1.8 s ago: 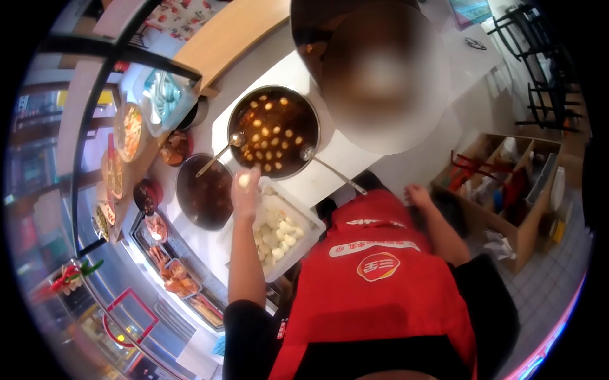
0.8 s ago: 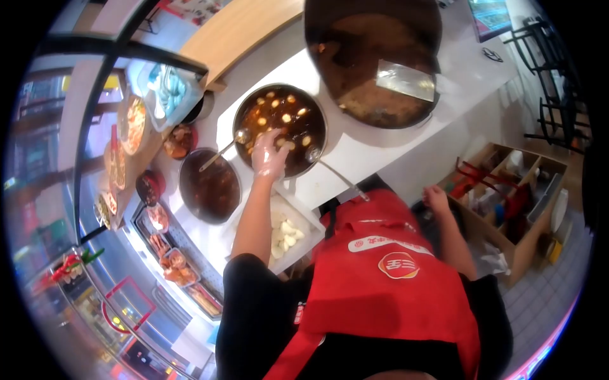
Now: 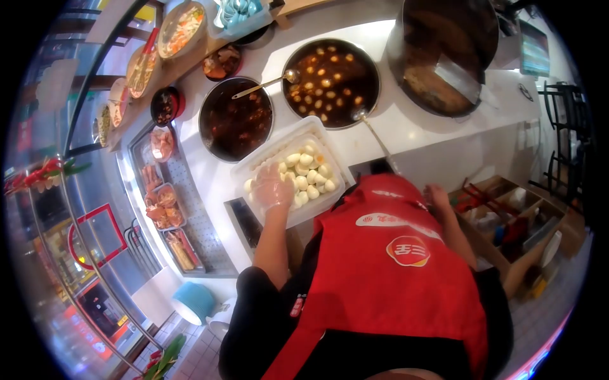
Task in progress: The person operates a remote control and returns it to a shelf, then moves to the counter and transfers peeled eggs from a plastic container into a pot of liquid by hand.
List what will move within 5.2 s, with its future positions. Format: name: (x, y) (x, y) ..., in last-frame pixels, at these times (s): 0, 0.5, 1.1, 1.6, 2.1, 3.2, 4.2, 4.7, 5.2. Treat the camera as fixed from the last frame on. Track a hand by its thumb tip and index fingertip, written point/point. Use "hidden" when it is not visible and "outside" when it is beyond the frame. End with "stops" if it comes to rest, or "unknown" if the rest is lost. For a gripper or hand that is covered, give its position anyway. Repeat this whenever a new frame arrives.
handful of peeled eggs: hidden hidden hidden hidden hidden hidden (305, 178) (302, 182) (292, 180)
left hand: (288, 177)/(276, 166) (287, 178)/(272, 166) (288, 176)/(273, 168) (305, 181)/(282, 169) (304, 183)/(286, 170) (319, 180)/(303, 171) (320, 175)/(306, 164) (317, 179)/(305, 173) (304, 177)/(293, 173)
right hand: (426, 187)/(424, 187) (421, 200)/(420, 199) (423, 173)/(420, 175) (423, 187)/(420, 189) (418, 185)/(417, 182) (421, 184)/(419, 179) (419, 183)/(417, 180) stops

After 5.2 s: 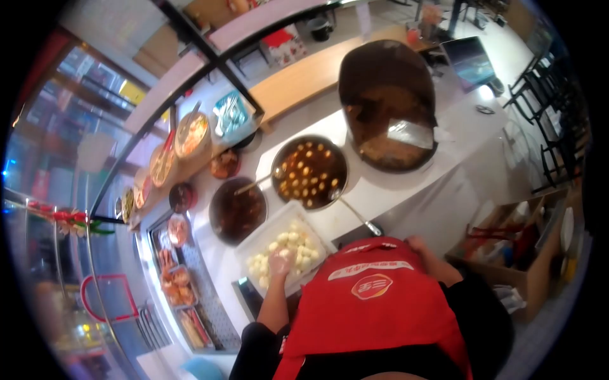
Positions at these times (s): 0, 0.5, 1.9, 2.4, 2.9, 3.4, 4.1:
handful of peeled eggs: (284, 255) (279, 219) (313, 174) hidden hidden hidden hidden
left hand: (293, 251)/(285, 249) (291, 216)/(287, 215) (322, 168)/(318, 167) (293, 174)/(290, 172) (294, 256)/(282, 250) (307, 258)/(291, 253) (313, 259)/(306, 258)
right hand: (404, 242)/(403, 242) (414, 245)/(412, 247) (448, 247)/(445, 251) (429, 260)/(429, 261) (415, 234)/(417, 238) (415, 240)/(414, 241) (413, 241)/(412, 242)

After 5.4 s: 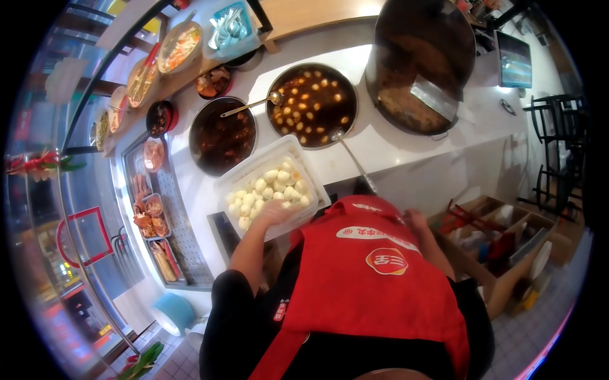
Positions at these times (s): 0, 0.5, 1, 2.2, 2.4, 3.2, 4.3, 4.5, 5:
handful of peeled eggs: (284, 205) (305, 123) (320, 115) hidden hidden hidden hidden hidden hidden
left hand: (300, 207)/(289, 212) (319, 123)/(311, 131) (328, 119)/(323, 110) (262, 196)/(250, 187) (258, 200)/(248, 191) (255, 204)/(238, 194) (262, 206)/(257, 192) (265, 207)/(259, 194) (274, 211)/(264, 205)
right hand: (408, 209)/(404, 211) (412, 224)/(409, 226) (424, 232)/(421, 235) (407, 199)/(403, 199) (405, 202)/(403, 202) (400, 201)/(398, 201) (399, 205)/(397, 205) (398, 208)/(397, 207) (402, 202)/(398, 203)

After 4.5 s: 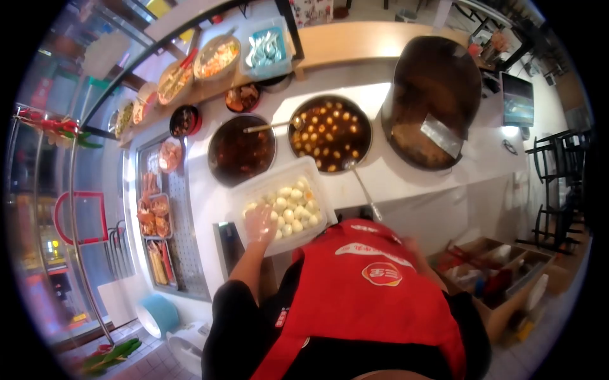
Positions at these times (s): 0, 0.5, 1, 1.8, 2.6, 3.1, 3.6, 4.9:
handful of peeled eggs: hidden hidden (279, 229) (299, 218) (295, 222) (284, 203) (355, 138) hidden
left hand: (275, 220)/(271, 207) (284, 224)/(274, 218) (292, 232)/(280, 224) (313, 220)/(310, 217) (309, 230)/(308, 225) (296, 203)/(298, 202) (362, 146)/(357, 142) (281, 183)/(279, 176)
right hand: (399, 240)/(398, 239) (404, 232)/(400, 233) (402, 232)/(398, 234) (400, 234)/(396, 235) (402, 235)/(398, 236) (402, 236)/(399, 235) (410, 260)/(408, 261) (406, 255)/(405, 255)

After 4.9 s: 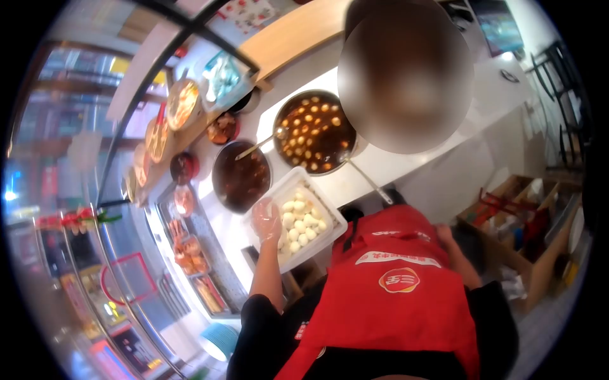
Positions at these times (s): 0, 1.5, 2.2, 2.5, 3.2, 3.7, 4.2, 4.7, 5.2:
handful of peeled eggs: hidden hidden hidden hidden (283, 231) (283, 229) (283, 229) (279, 227) (273, 223)
left hand: (275, 204)/(272, 199) (275, 229)/(259, 223) (289, 223)/(272, 217) (290, 225)/(275, 217) (294, 228)/(280, 219) (295, 228)/(278, 218) (295, 230)/(279, 219) (293, 228)/(277, 218) (284, 221)/(270, 218)
right hand: (431, 227)/(431, 227) (416, 215)/(416, 212) (416, 215)/(415, 215) (417, 213)/(416, 212) (415, 211)/(415, 209) (415, 209)/(416, 208) (413, 205)/(412, 205) stops

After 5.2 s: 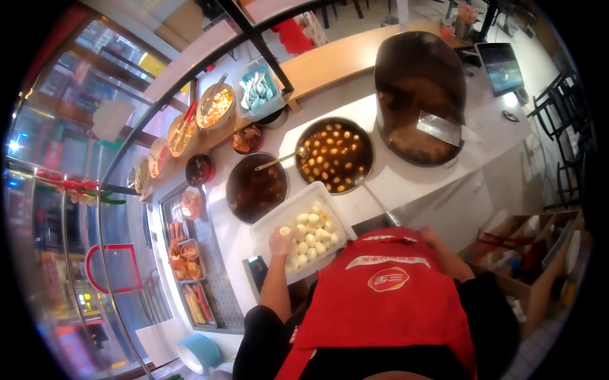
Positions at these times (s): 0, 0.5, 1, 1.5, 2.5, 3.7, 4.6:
handful of peeled eggs: (285, 232) (307, 194) (358, 154) hidden hidden hidden hidden
left hand: (297, 230)/(282, 227) (321, 192)/(312, 195) (370, 157)/(359, 155) (355, 163)/(350, 152) (304, 236)/(289, 226) (299, 246)/(289, 231) (307, 242)/(296, 231)
right hand: (417, 230)/(416, 231) (423, 235)/(423, 238) (440, 262)/(440, 265) (449, 240)/(447, 243) (421, 227)/(418, 229) stops

